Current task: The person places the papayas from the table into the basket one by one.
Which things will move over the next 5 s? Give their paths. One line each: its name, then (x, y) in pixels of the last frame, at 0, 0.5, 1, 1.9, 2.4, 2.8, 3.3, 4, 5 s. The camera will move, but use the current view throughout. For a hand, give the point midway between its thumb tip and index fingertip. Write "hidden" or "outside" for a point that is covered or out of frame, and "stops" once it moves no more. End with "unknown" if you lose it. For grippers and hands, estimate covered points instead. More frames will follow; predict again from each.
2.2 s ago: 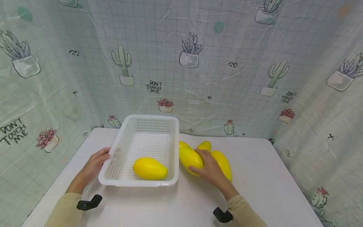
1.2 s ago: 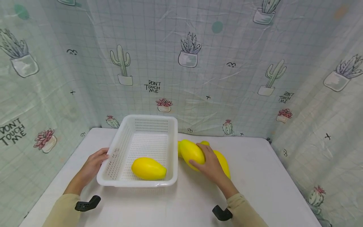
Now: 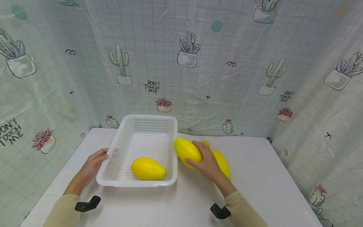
yellow papaya: (188, 153) (187, 155) (187, 154) (184, 153) (181, 153) (180, 153) (179, 154) (177, 155) (176, 152)
right hand: (187, 151) (186, 151) (186, 150) (183, 149) (180, 149) (179, 149) (177, 149) stops

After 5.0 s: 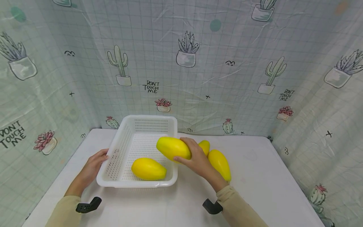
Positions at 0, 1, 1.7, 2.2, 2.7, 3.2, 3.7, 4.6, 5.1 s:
yellow papaya: (174, 149) (173, 157) (171, 158) (171, 152) (153, 150) stops
right hand: (176, 148) (177, 151) (174, 150) (172, 150) (171, 152) (174, 152) (178, 152) (183, 151) (185, 151)

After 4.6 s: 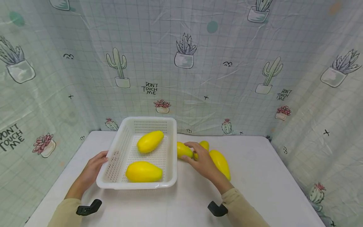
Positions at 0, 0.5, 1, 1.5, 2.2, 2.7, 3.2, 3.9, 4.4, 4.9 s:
right hand: (182, 151) (184, 151) (188, 151) (191, 152) (197, 152) (202, 152) (204, 152) (209, 153) (213, 154) (214, 156)

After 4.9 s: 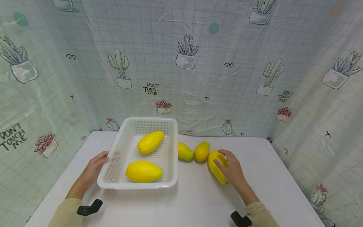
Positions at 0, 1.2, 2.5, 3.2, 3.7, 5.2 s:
right hand: (215, 156) (219, 160) (218, 164) (218, 164) (217, 162) (214, 159)

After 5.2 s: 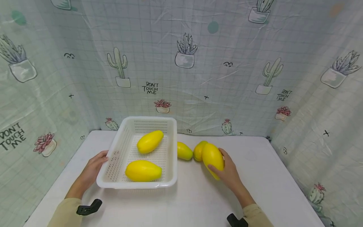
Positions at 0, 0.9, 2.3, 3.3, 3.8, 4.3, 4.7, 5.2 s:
yellow papaya: (213, 161) (208, 157) (202, 155) (197, 153) (195, 152) (193, 151) (190, 150) (187, 151)
right hand: (213, 158) (208, 153) (201, 152) (196, 150) (193, 149) (191, 148) (190, 148) (187, 148)

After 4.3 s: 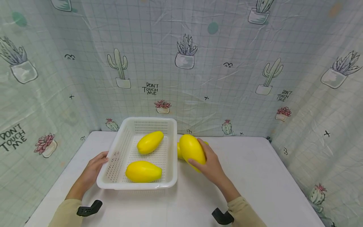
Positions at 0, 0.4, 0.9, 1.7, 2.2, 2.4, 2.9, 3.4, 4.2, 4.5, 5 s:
yellow papaya: (193, 152) (190, 152) (188, 152) (183, 152) (180, 152) (179, 153) (176, 154) (174, 153) (156, 163) stops
right hand: (191, 149) (190, 149) (187, 149) (182, 149) (180, 149) (179, 150) (175, 152) (173, 151) (174, 152) (178, 152) (182, 152)

